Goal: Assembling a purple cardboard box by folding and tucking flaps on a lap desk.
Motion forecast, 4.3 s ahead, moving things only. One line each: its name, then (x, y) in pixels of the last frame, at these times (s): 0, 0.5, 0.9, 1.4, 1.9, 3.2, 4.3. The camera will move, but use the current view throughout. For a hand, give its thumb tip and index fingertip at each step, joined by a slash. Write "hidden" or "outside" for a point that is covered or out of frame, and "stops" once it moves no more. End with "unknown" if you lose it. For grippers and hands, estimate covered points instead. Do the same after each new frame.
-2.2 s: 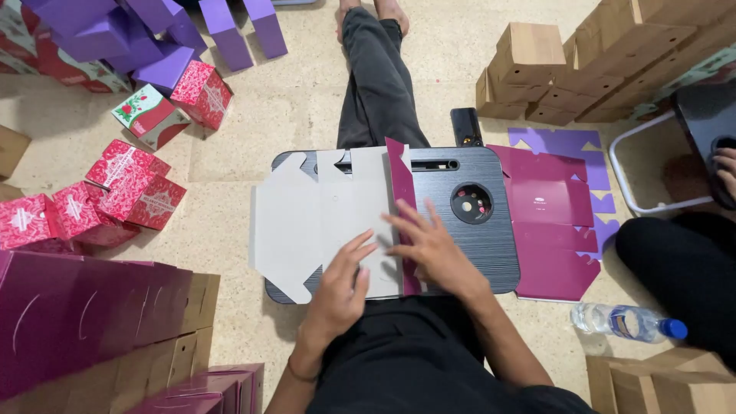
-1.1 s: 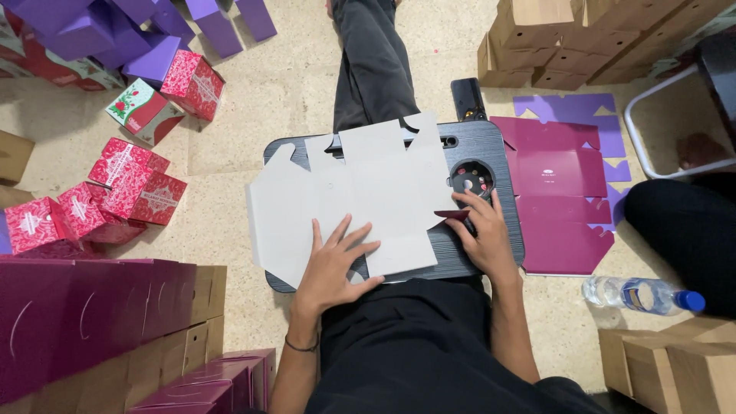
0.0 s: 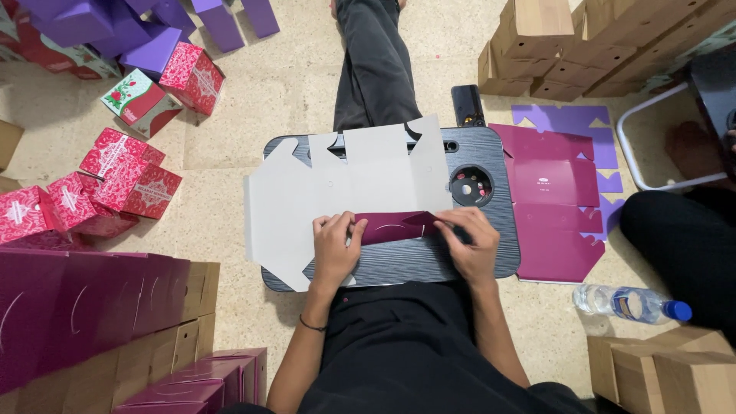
left hand: (366, 220)/(358, 231) (366, 223)/(359, 234) (370, 225)/(361, 235) (377, 227)/(369, 243) (378, 230)/(372, 241) (383, 234)/(379, 244) (383, 235)/(382, 242)
right hand: (434, 220)/(436, 218) (427, 216)/(427, 217) (416, 223)/(417, 224) (429, 221)/(430, 224) (421, 226)/(422, 226) (421, 233)/(422, 233) (431, 239)/(436, 224)

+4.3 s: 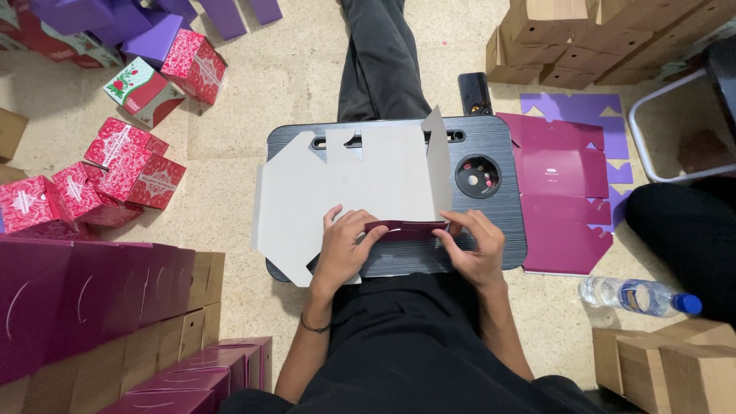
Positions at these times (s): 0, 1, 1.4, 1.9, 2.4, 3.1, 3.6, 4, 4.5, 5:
purple cardboard box with white interior: (370, 187) (372, 185) (372, 187) (378, 194) (389, 196) (394, 203) (369, 198) (389, 203) (386, 215) (398, 224)
left hand: (387, 225)/(386, 232) (340, 353)/(348, 343) (339, 251)/(325, 221) (366, 234)/(349, 226) (386, 239)/(376, 223) (382, 257)/(373, 250) (299, 215)/(305, 225) (337, 214)/(339, 195) (377, 260)/(368, 255) (388, 224)/(378, 203)
right hand: (436, 229)/(441, 213) (460, 217)/(459, 224) (459, 221)/(456, 231) (454, 235)/(455, 249) (442, 241)/(450, 255) (421, 278)/(422, 261) (508, 204)/(503, 199) (468, 212)/(465, 199) (430, 234)/(448, 221) (466, 257)/(460, 211)

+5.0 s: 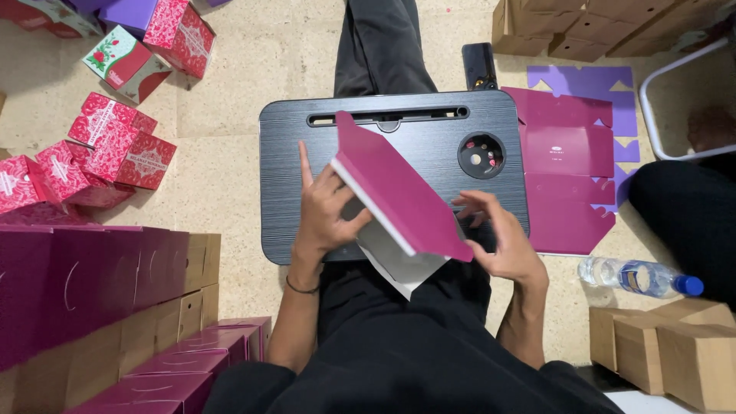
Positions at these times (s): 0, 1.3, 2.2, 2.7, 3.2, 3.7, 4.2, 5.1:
purple cardboard box with white interior: (398, 207) (379, 191) (402, 180) (401, 170) (402, 165) (412, 160) (407, 160) (395, 170)
left hand: (387, 208)/(377, 186) (420, 268)/(405, 252) (381, 245)/(377, 243) (380, 267)/(382, 228) (386, 228)/(387, 218) (392, 201)/(383, 203) (391, 199)/(406, 195) (383, 222)/(390, 211)
right hand: (467, 241)/(463, 193) (435, 225)/(428, 220) (462, 220)/(461, 222) (458, 212)/(463, 213) (465, 207)/(467, 211) (467, 207)/(471, 209) (447, 211)/(455, 198) (435, 222)/(434, 206)

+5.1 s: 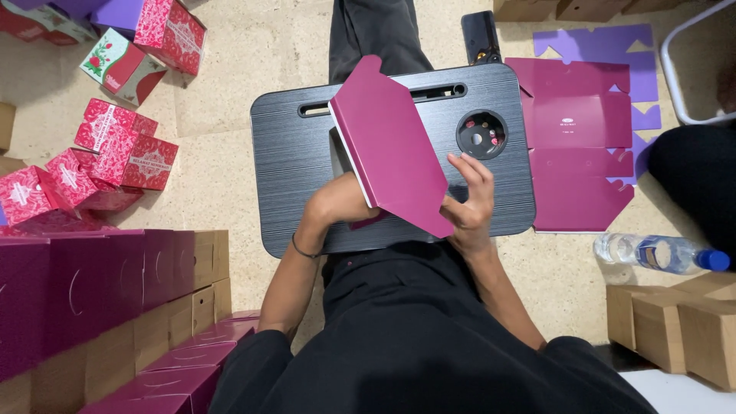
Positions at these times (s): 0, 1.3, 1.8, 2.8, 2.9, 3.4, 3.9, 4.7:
purple cardboard box with white interior: (389, 155) (413, 162) (408, 166) (425, 149) (425, 151) (393, 181) (388, 180) (385, 176)
left hand: (381, 209)/(388, 198) (354, 198)/(354, 203) (393, 198)/(391, 196) (382, 181)/(362, 130) (387, 191)/(364, 138) (361, 232)/(342, 175) (354, 232)/(338, 179) (335, 202)/(300, 167)
right hand: (429, 208)/(428, 191) (454, 185)/(459, 191) (432, 197)/(439, 199) (464, 176)/(483, 141) (461, 180)/(483, 138) (430, 201)/(434, 167) (435, 220)/(433, 186) (456, 178)/(494, 157)

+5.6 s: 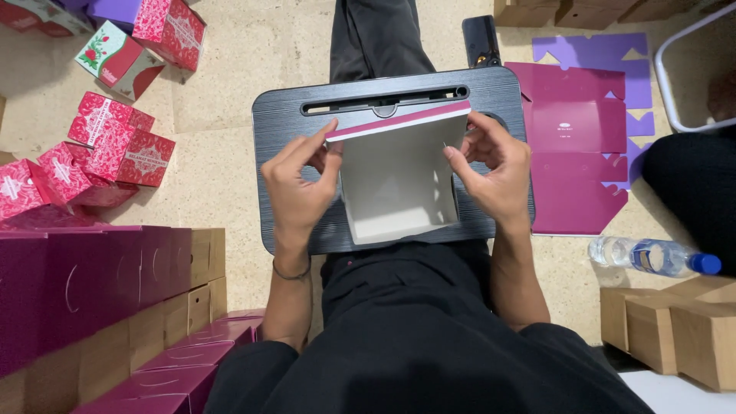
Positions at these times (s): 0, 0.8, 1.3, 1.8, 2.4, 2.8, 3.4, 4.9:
purple cardboard box with white interior: (398, 173) (403, 178) (403, 179) (400, 178) (398, 178) (395, 178) (403, 192) (399, 230)
left hand: (338, 145)/(335, 122) (357, 211)/(357, 189) (361, 218)/(358, 206) (359, 219)/(356, 214) (318, 191)/(329, 148) (333, 171)/(330, 132) (351, 207)/(335, 148) (379, 245)/(376, 239)
right hand: (450, 149)/(463, 116) (448, 192)/(453, 164) (449, 211)/(449, 182) (448, 211)/(450, 201) (458, 202)/(464, 165) (463, 195)/(467, 137) (458, 210)/(474, 152) (430, 244)/(429, 237)

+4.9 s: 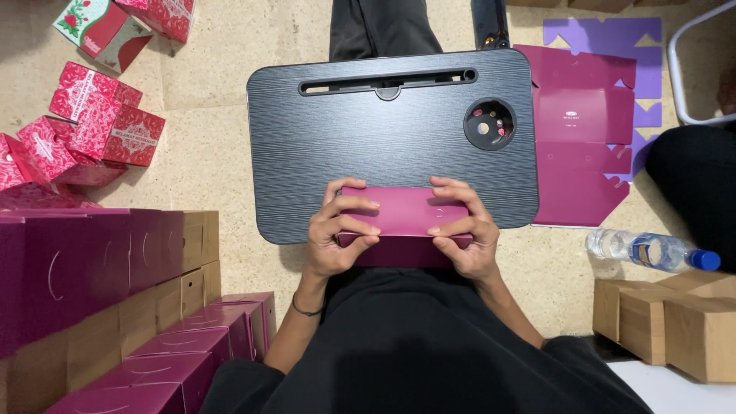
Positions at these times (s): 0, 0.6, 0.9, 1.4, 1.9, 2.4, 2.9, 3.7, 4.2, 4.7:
purple cardboard box with white interior: (403, 222) (390, 214) (363, 197) (370, 173) outside outside outside outside hidden hidden
left hand: (380, 238)/(378, 231) (342, 210)/(341, 200) (304, 185)/(305, 176) (223, 183)/(255, 151) (303, 154)/(316, 138) (368, 159)/(369, 152) (369, 161)/(369, 154) (379, 159)/(376, 150) (336, 136)/(327, 123) (346, 150)/(332, 133)
right hand: (433, 238)/(432, 230) (448, 239)/(447, 169) (429, 219)/(432, 171) (441, 189)/(434, 146) (132, 372)/(115, 328) outside/(72, 408) outside outside/(132, 412) (550, 157)/(558, 160) (515, 122)/(526, 107)

